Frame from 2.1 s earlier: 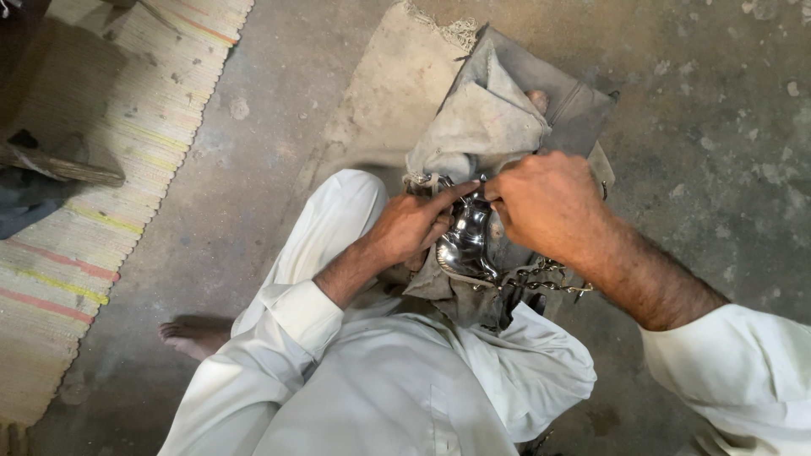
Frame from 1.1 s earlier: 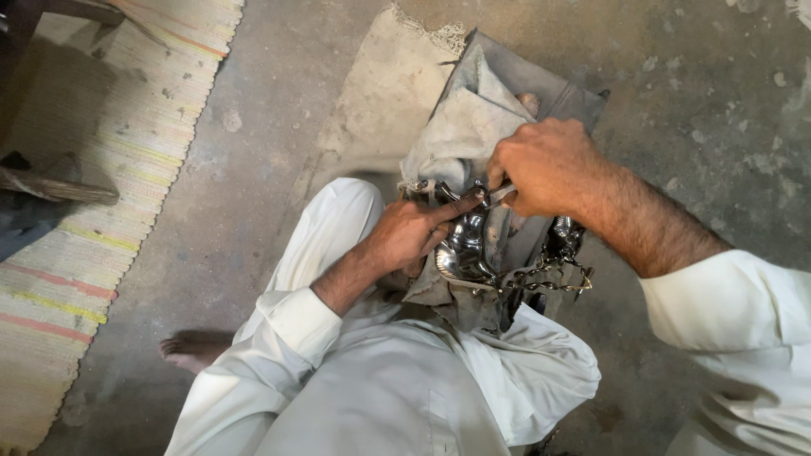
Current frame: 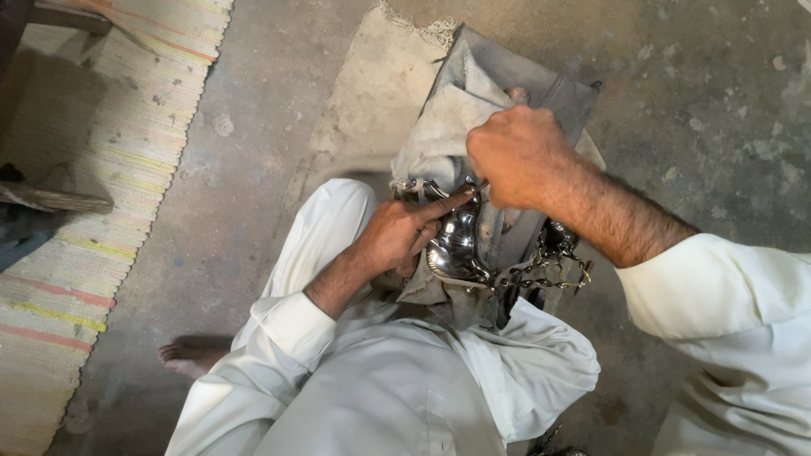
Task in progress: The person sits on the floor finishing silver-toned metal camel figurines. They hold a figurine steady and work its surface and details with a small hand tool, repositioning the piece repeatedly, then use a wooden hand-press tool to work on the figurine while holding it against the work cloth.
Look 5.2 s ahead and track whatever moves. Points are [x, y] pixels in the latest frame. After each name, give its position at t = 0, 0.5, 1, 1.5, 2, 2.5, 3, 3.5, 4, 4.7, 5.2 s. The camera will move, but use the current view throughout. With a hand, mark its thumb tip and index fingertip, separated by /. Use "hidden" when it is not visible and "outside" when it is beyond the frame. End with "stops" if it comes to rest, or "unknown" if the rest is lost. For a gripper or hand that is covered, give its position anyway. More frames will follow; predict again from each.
silver metal camel figurine: [456, 238] [457, 239] [459, 227] [459, 217] [458, 217] [458, 218] [458, 213] [463, 220] stops
two-pronged metal divider tool: hidden [510, 200] [517, 261] [500, 260] [497, 258] [496, 257] [495, 256] [494, 256] hidden hidden hidden
left hand: [430, 232]/[465, 190] [435, 221]/[466, 185] [442, 226]/[433, 199] [457, 250]/[427, 221] [458, 248]/[429, 214] [456, 258]/[431, 219] [453, 258]/[433, 219] [459, 259]/[435, 219] [451, 233]/[432, 228] stops
right hand: [507, 190]/[500, 172] [513, 222]/[508, 193] [511, 269]/[511, 242] [499, 268]/[502, 241] [495, 266]/[500, 238] [489, 272]/[481, 263] [486, 266]/[481, 259] [494, 264]/[497, 243] [488, 285]/[481, 266] [501, 273]/[492, 257] [489, 249]/[489, 249]

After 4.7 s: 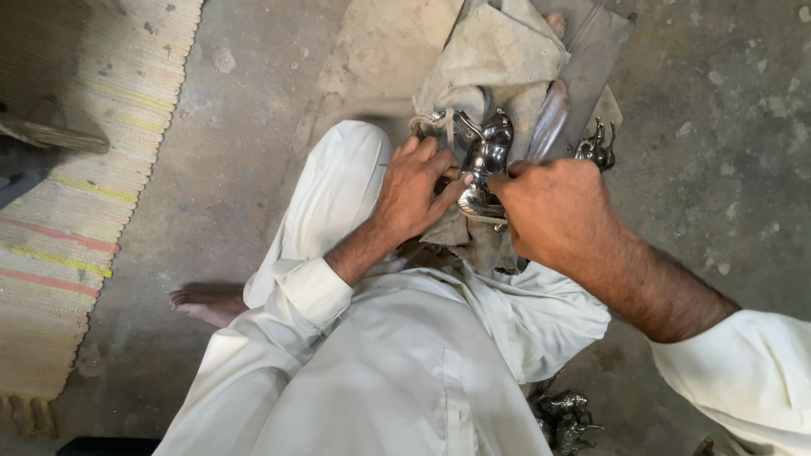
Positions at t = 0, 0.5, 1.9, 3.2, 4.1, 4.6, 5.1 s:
silver metal camel figurine: [485, 165] [484, 162] [519, 199] stops
two-pronged metal divider tool: hidden hidden [618, 134] [609, 192] stops
dark wooden striking bar: hidden hidden hidden hidden [614, 309] [543, 228] [525, 251]
left hand: [469, 181]/[448, 173] [466, 183]/[450, 173] [393, 160]/[405, 141] [415, 147]/[412, 122] [403, 156]/[399, 144] [415, 181]/[412, 167] [404, 196]/[408, 181]
right hand: [524, 216]/[515, 201] [512, 192]/[512, 192] [540, 156]/[537, 127] [544, 331]/[550, 331] [562, 293]/[562, 283] [507, 238]/[509, 243] [492, 270]/[495, 271]

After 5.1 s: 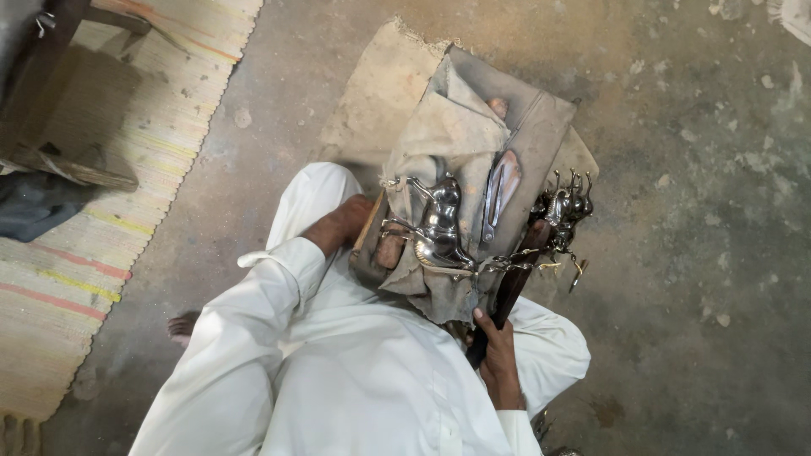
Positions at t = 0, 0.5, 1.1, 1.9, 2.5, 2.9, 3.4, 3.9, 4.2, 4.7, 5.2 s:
small brown chisel punch: hidden hidden [474, 149] [477, 161] [476, 185] [492, 177] [500, 174] [467, 151] [478, 183] [477, 192] [481, 181]
dark wooden striking bar: [509, 291] [544, 292] [613, 257] [591, 204] [586, 177] [595, 191] [595, 186] [565, 226] [572, 213] [594, 190] [597, 192]
left hand: [393, 235]/[397, 222] [340, 181]/[343, 173] [470, 187]/[468, 163] [474, 190]/[472, 167] [470, 203]/[463, 186] [477, 202]/[477, 178] [480, 203]/[482, 177] [466, 190]/[463, 163] [471, 213]/[468, 188] [470, 217]/[461, 195] [474, 211]/[469, 190]
right hand: [477, 309]/[481, 311] [518, 306]/[516, 297] [596, 261]/[585, 247] [578, 217]/[585, 182] [574, 193]/[596, 169] [591, 210]/[598, 179] [575, 215]/[586, 192] [551, 248]/[559, 233] [556, 236]/[570, 221] [590, 211]/[587, 171] [588, 213]/[589, 178]

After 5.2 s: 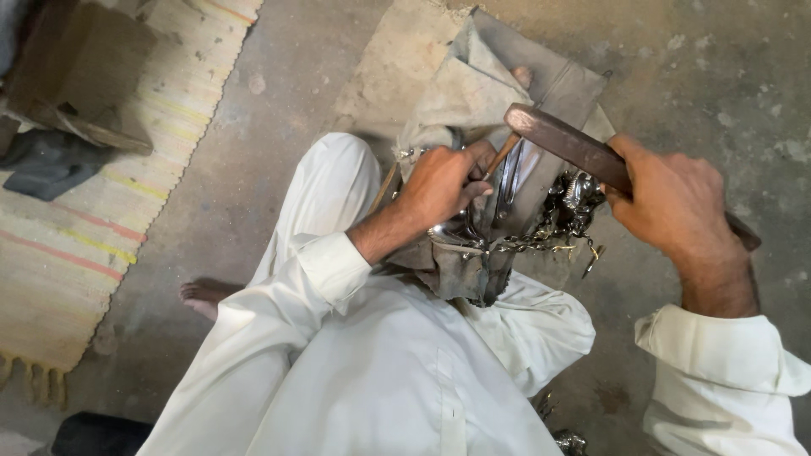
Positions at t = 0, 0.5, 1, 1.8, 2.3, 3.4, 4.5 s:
small brown chisel punch: [501, 156] [509, 162] [498, 161] [508, 165] [503, 166] [503, 183] [499, 177]
dark wooden striking bar: [623, 172] [604, 197] [625, 161] [623, 196] [615, 217] [610, 207] [616, 207]
left hand: [491, 188]/[487, 166] [495, 198]/[496, 167] [487, 195]/[485, 173] [487, 198]/[495, 174] [482, 197]/[493, 174] [479, 207]/[493, 182] [478, 206]/[489, 178]
right hand: [612, 195]/[617, 157] [600, 224]/[608, 197] [607, 190]/[628, 163] [606, 210]/[623, 182] [602, 230]/[610, 195] [603, 222]/[618, 189] [592, 222]/[616, 205]

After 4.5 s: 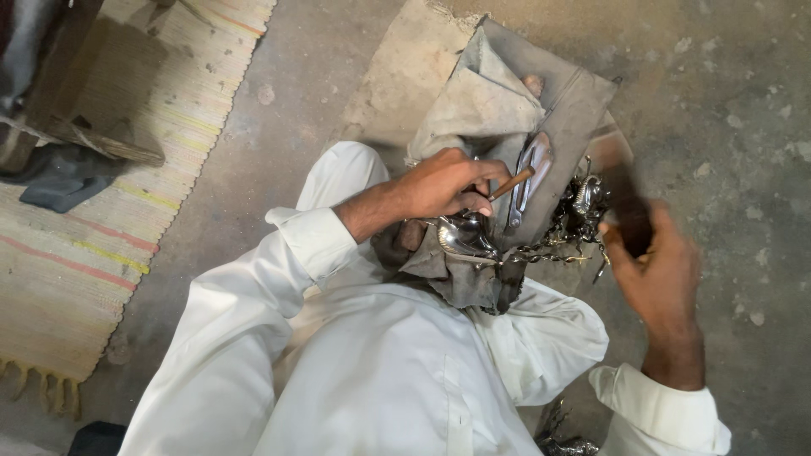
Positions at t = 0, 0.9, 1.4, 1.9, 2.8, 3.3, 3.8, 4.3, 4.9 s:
small brown chisel punch: [511, 185] [518, 195] [508, 184] [470, 162] [512, 208] [511, 206] [510, 200] [478, 176] [484, 173]
dark wooden striking bar: [629, 213] [664, 248] [626, 205] [595, 115] [615, 244] [624, 262] [619, 233] [603, 164] [619, 170]
left hand: [490, 214]/[500, 186] [494, 218]/[510, 193] [488, 210]/[497, 187] [474, 195]/[463, 178] [487, 222]/[502, 203] [488, 214]/[504, 201] [482, 211]/[496, 195] [474, 201]/[472, 177] [479, 205]/[478, 180]
right hand: [604, 228]/[628, 211] [620, 256]/[651, 249] [608, 220]/[637, 195] [588, 147]/[596, 91] [609, 253]/[627, 233] [616, 276]/[636, 249] [610, 260]/[631, 225] [604, 193]/[610, 139] [605, 192]/[630, 158]

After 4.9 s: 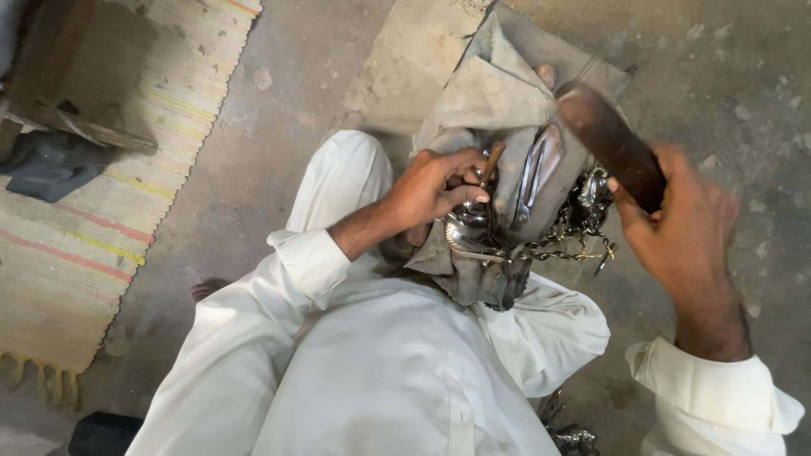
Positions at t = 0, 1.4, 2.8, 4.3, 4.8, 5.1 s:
small brown chisel punch: [490, 166] [491, 158] [520, 146] [492, 131] [498, 138] [498, 136]
dark wooden striking bar: [631, 165] [639, 182] [616, 181] [620, 126] [634, 105] [633, 112]
left hand: [485, 199]/[484, 173] [482, 194]/[484, 169] [500, 179]/[511, 153] [489, 168]/[483, 143] [495, 174]/[489, 152] [495, 172]/[496, 145]
right hand: [614, 188]/[643, 153] [617, 205]/[649, 179] [592, 207]/[617, 182] [611, 146]/[601, 105] [620, 130]/[630, 81] [623, 143]/[645, 105]

